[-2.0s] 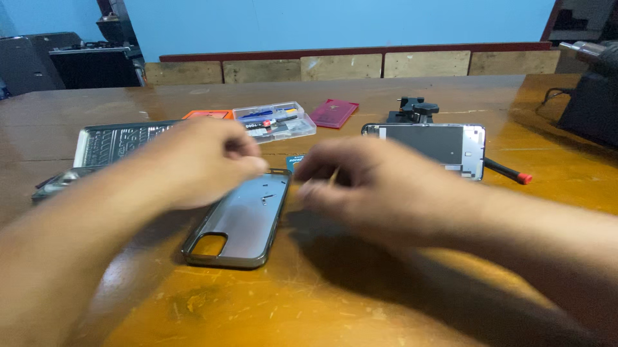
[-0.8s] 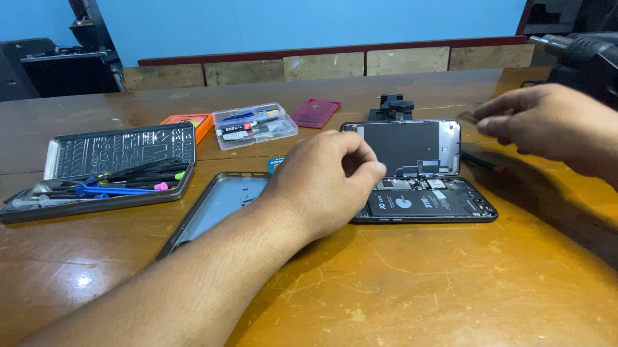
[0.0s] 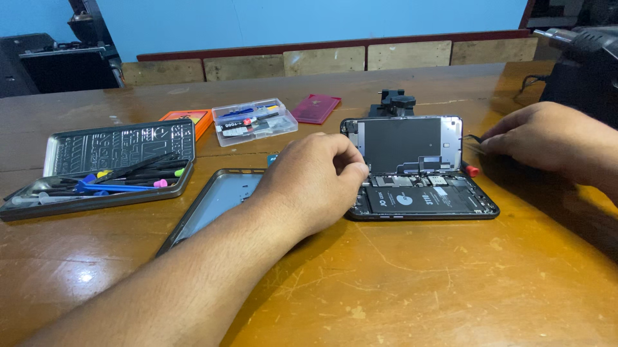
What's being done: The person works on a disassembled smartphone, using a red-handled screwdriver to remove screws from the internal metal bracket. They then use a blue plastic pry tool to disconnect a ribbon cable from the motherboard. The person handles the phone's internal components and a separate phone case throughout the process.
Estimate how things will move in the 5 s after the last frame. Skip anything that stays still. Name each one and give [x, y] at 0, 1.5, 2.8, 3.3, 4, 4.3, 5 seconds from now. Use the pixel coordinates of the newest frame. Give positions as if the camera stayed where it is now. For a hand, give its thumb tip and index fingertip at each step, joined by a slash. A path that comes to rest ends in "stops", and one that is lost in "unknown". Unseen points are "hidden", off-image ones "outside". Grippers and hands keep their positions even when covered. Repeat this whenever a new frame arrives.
blue plastic pry tool: [114, 187] [136, 179] [459, 111] [446, 141] [431, 144] [427, 145] [441, 144]
black curved tweezers: [479, 144] [499, 161] [499, 161] [499, 161] hidden hidden hidden
left hand: [363, 170]/[355, 177] [112, 189]/[113, 183] [410, 206]/[395, 201] [423, 226]/[399, 202] [419, 225]/[396, 205] [417, 226]/[399, 202] [418, 228]/[397, 208]
right hand: [489, 143]/[492, 143] [295, 191]/[285, 188] [478, 83]/[471, 94] [456, 119]/[454, 124] [429, 129]/[437, 131] [425, 131]/[432, 136] [446, 122]/[448, 133]

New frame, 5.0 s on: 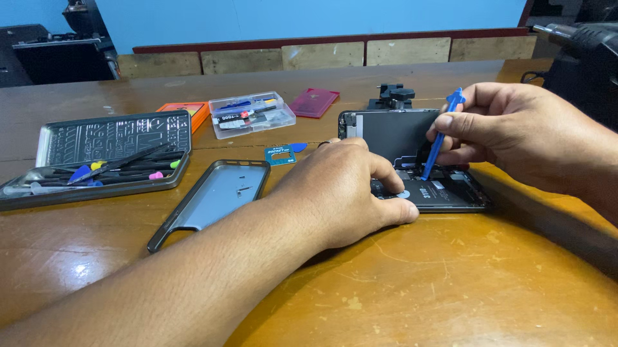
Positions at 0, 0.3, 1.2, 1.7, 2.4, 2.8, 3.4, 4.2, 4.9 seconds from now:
blue plastic pry tool: [440, 135] [428, 134] [430, 135] [445, 139] [445, 135] [440, 136] [439, 135] [440, 133] [497, 104]
right hand: [444, 117]/[445, 128] [428, 123]/[437, 125] [426, 123]/[438, 128] [453, 116]/[454, 128] [456, 111]/[451, 119] [454, 114]/[451, 120] [449, 118]/[448, 125] [452, 114]/[445, 118] [516, 86]/[515, 82]

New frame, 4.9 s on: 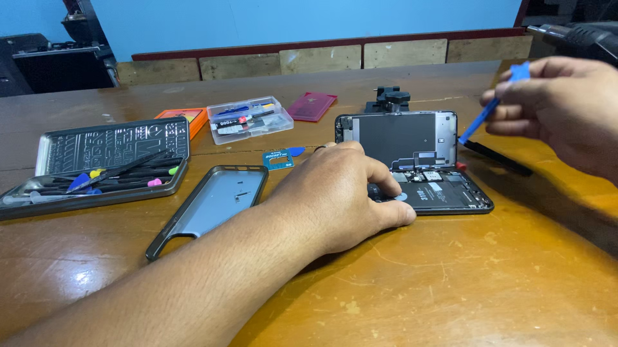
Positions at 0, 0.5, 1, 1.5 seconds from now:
blue plastic pry tool: [491, 105] [485, 150] [495, 171] hidden
left hand: [413, 223]/[391, 208] [413, 225]/[391, 207] [414, 225]/[391, 206] [407, 203]/[382, 205]
right hand: [510, 87]/[509, 83] [476, 138]/[485, 115] [464, 155]/[461, 146] [475, 167]/[456, 157]

